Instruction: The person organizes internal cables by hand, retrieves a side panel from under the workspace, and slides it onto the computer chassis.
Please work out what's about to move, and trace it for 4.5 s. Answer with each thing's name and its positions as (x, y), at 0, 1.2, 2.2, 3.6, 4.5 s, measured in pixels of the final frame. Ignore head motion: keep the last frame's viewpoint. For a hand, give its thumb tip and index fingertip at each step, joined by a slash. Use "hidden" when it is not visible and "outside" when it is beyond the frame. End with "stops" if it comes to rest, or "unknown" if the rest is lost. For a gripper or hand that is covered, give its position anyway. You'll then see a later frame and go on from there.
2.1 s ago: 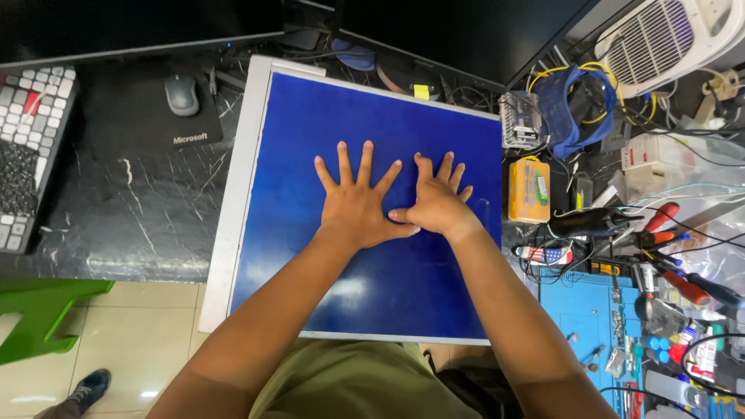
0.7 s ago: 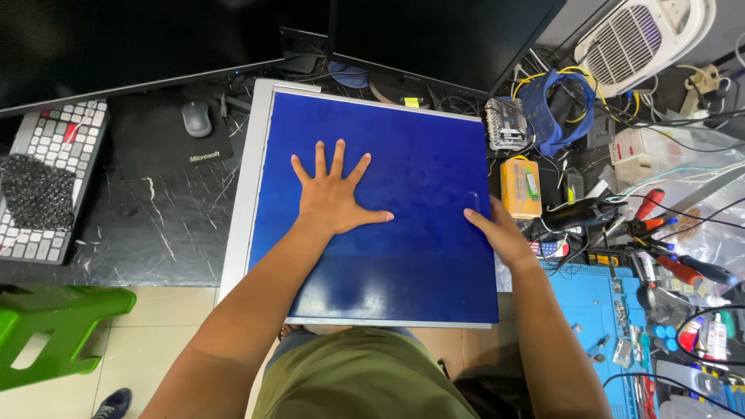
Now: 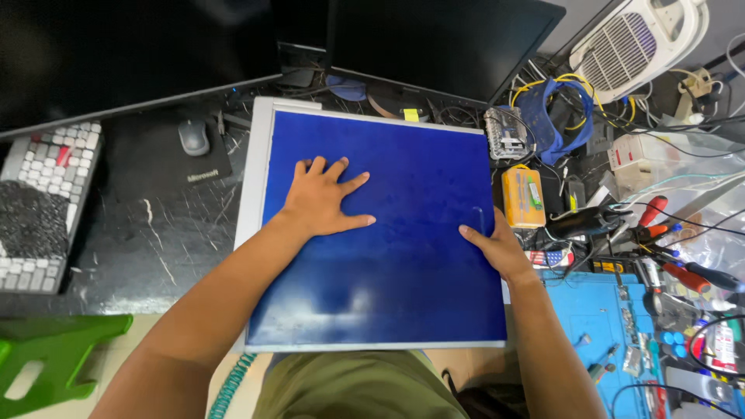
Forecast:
left hand: (373, 227)/(367, 185) (320, 180)/(269, 141) (315, 177)/(276, 144) (384, 281)/(371, 220) (396, 302)/(387, 229)
right hand: (452, 233)/(477, 208) (450, 233)/(474, 207) (448, 234)/(475, 189) (455, 280)/(464, 276) (462, 272)/(467, 276)

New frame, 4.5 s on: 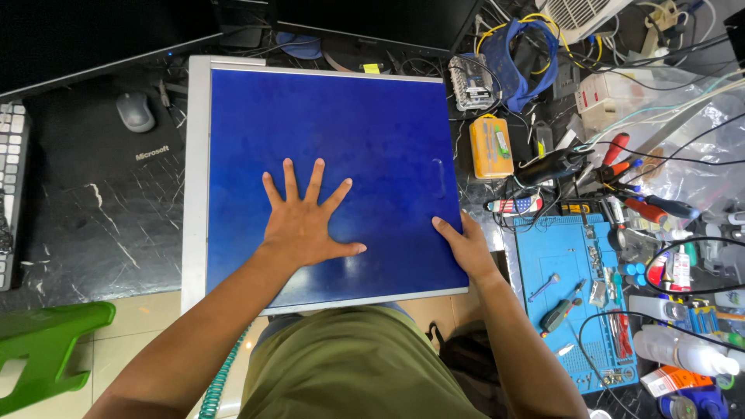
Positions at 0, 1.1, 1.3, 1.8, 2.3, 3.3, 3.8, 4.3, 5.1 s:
left hand: (364, 258)/(350, 187) (356, 241)/(355, 189) (366, 161)/(358, 129) (389, 125)/(374, 76) (390, 128)/(375, 79) (392, 134)/(379, 84) (408, 116)/(376, 91) stops
right hand: (430, 223)/(435, 227) (356, 251)/(364, 225) (352, 251)/(364, 225) (351, 250)/(362, 225) (337, 261)/(359, 212) (338, 259)/(358, 211) (338, 258)/(358, 213) (459, 147)/(468, 128) (442, 146)/(448, 122)

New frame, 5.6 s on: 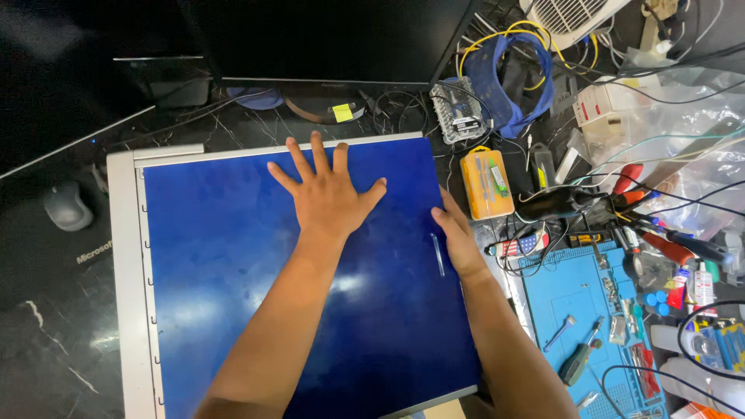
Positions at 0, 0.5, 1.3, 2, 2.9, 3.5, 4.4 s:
blue side panel: (305, 285) (289, 289) (295, 290) (298, 300) (295, 285) (294, 287) (289, 293)
left hand: (388, 185)/(341, 155) (365, 187)/(328, 155) (342, 184)/(330, 153) (223, 305)/(113, 250) (223, 292)/(119, 254) (225, 293)/(133, 248) (189, 299)/(150, 245)
right hand: (429, 216)/(425, 187) (398, 226)/(436, 194) (330, 243)/(356, 205) (301, 242)/(337, 203) (384, 261)/(432, 241) (381, 261)/(430, 240) (373, 268)/(425, 221)

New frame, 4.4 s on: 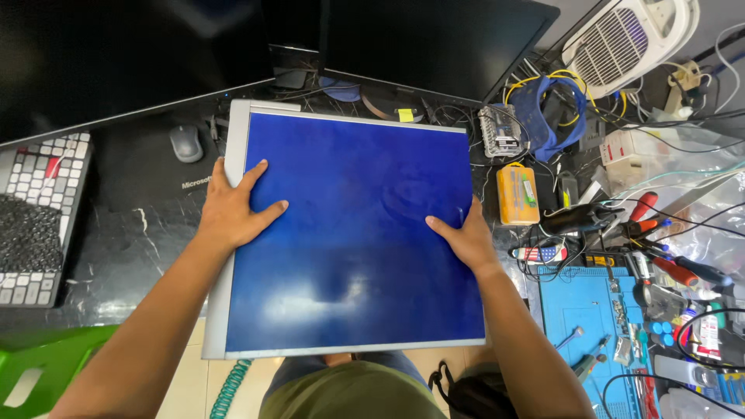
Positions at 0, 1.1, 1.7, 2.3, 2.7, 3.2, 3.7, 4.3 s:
blue side panel: (355, 233) (357, 230) (356, 229) (356, 232) (354, 235) (357, 235) (355, 232) (406, 202)
silver and blue computer case: (346, 230) (346, 230) (346, 230) (346, 230) (346, 232) (349, 233) (348, 230) (395, 172)
left hand: (289, 212)/(266, 170) (361, 293)/(352, 248) (374, 303)/(351, 246) (262, 192)/(205, 173) (275, 182)/(226, 194) (274, 177)/(228, 200) (274, 179)/(229, 197) (276, 172)/(214, 184)
right hand: (427, 223)/(470, 200) (367, 323)/(384, 271) (397, 309)/(414, 254) (456, 218)/(485, 213) (455, 199)/(466, 211) (454, 201)/(468, 214) (456, 198)/(469, 220) (564, 220)/(551, 220)

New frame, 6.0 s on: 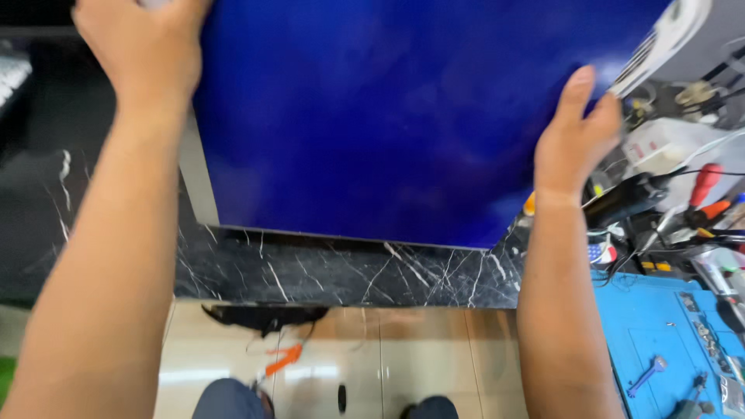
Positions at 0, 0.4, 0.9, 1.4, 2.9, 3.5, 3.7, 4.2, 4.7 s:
blue side panel: (384, 93) (385, 122) (390, 145) (384, 139) hidden hidden hidden hidden hidden
silver and blue computer case: (370, 91) (369, 107) (374, 117) (367, 114) (319, 219) (460, 230) (501, 213) (523, 163) (537, 176)
left hand: outside (224, 34)/(169, 62) (226, 66)/(176, 92) (230, 171)/(178, 142) (221, 354)/(171, 300) (349, 385)/(330, 322) outside/(414, 351) (323, 177)/(270, 113) (309, 124)/(320, 103)
right hand: (589, 81)/(580, 99) (569, 117)/(567, 145) (590, 141)/(569, 156) (540, 198)/(561, 197) (365, 344)/(416, 288) (531, 324)/(506, 282) (611, 292)/(580, 262) (612, 223)/(584, 235) (678, 303)/(688, 275)

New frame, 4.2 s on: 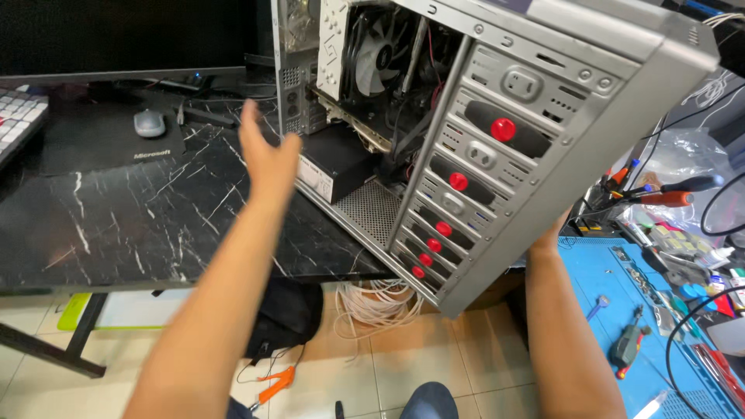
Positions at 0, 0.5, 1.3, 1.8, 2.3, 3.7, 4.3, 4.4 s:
silver and blue computer case: (460, 140) (463, 133) (345, 139) (342, 142) (348, 135) (340, 124) (352, 127) (354, 130)
slim silver screwdriver: hidden hidden hidden hidden hidden hidden (236, 335) (143, 310)
left hand: (302, 146)/(258, 97) (286, 117)/(294, 99) (171, 172)/(170, 166) (168, 155)/(162, 158) (311, 298)/(308, 298) (402, 282)/(399, 252) (242, 343)/(255, 315) (156, 308)/(164, 284)
right hand: (533, 177)/(516, 193) (576, 214)/(584, 199) (533, 146)/(499, 159) (537, 146)/(502, 158) (532, 111)/(511, 148) (526, 86)/(517, 131) (531, 110)/(508, 144) (532, 114)/(509, 148)

